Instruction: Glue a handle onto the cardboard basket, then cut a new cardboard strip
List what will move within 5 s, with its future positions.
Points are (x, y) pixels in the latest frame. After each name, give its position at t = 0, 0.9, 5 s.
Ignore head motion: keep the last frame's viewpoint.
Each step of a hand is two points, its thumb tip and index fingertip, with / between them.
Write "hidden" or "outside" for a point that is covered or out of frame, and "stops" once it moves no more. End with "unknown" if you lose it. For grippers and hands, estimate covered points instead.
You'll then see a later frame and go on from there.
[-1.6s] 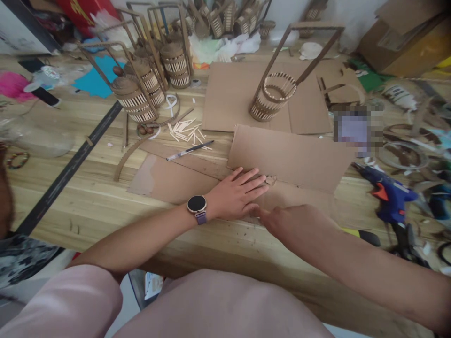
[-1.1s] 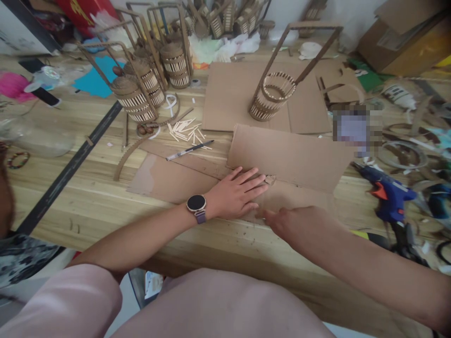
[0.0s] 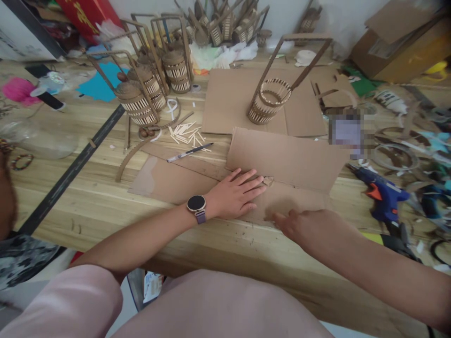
yellow and black utility knife: (373, 238) (394, 245) outside
right hand: (299, 223)/(282, 226) (310, 227)/(291, 225) (378, 244)/(352, 241)

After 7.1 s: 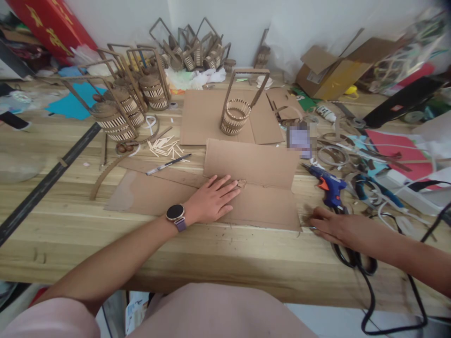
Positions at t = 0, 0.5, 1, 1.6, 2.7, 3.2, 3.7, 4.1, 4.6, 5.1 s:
yellow and black utility knife: (349, 231) (315, 228) (277, 223) (301, 218) (348, 226) (389, 234) (406, 237) (323, 218) (303, 221) (307, 223)

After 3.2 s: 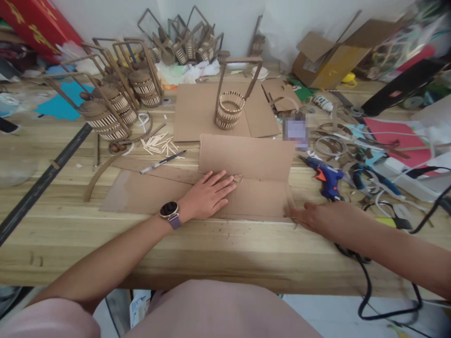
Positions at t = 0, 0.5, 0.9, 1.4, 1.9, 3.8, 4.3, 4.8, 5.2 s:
yellow and black utility knife: (386, 222) (403, 224) (320, 209) (299, 213) (304, 215) hidden (317, 214) (300, 214) (293, 217)
right hand: (304, 216)/(291, 213) (312, 220)/(313, 222) (313, 208)/(314, 212) (238, 214)/(242, 213) (246, 211)/(242, 212) unknown

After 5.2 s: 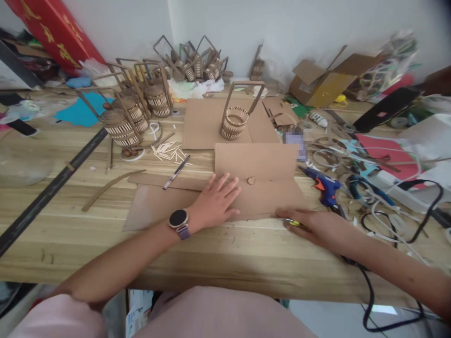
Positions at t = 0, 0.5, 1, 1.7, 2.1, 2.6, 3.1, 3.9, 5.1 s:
yellow and black utility knife: (296, 223) (233, 220) (282, 207) (283, 206) (284, 206) (283, 206) (287, 205) (294, 203) (242, 216)
left hand: (240, 212)/(240, 189) (215, 207)/(217, 189) (219, 208)/(218, 189) (223, 208)/(217, 189) stops
right hand: (289, 222)/(276, 214) (234, 219)/(236, 220) (232, 216)/(229, 217) (234, 215)/(231, 216) (235, 216)/(231, 217) (242, 215)/(229, 217) (247, 211)/(229, 214) (254, 210)/(238, 214) (246, 215)/(246, 218)

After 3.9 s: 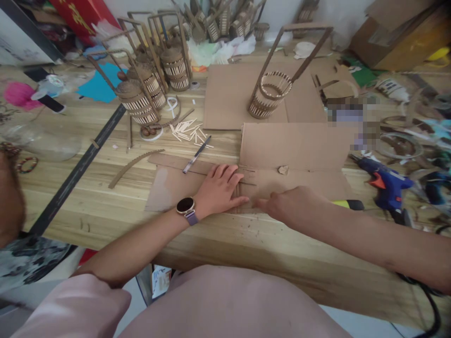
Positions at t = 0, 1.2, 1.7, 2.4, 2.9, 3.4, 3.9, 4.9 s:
yellow and black utility knife: (343, 204) (267, 209) (356, 210) (375, 210) (309, 200) (332, 209) (377, 216) (292, 210)
left hand: (247, 199)/(240, 177) (247, 199)/(240, 177) (247, 199)/(240, 177) (246, 199)/(240, 176) (246, 197)/(240, 178) (246, 196)/(240, 177) (246, 197)/(240, 177) (177, 195)/(170, 187)
right hand: (284, 204)/(262, 205) (273, 208)/(271, 211) (285, 207)/(269, 208) (296, 208)/(282, 209) (306, 205)/(311, 205) (259, 207)/(257, 208) (295, 207)/(283, 209) (293, 214)/(300, 216)

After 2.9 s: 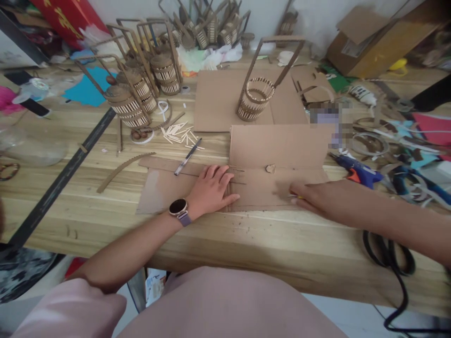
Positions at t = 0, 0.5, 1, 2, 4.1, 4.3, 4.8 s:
yellow and black utility knife: (295, 196) (313, 203) (351, 207) (279, 206) (296, 195) (297, 194) (309, 193)
large creased cardboard sheet with flap: (268, 175) (267, 176) (268, 175) (268, 176) (276, 172) stops
left hand: (237, 196)/(230, 178) (237, 195)/(231, 178) (237, 196)/(231, 177) (169, 197)/(162, 189) (223, 187)/(224, 169) stops
right hand: (292, 202)/(297, 201) (249, 205)/(248, 206) (282, 203)/(271, 206) (280, 210)/(287, 212) (248, 204)/(234, 206) (250, 202)/(238, 207) (258, 201)/(248, 208)

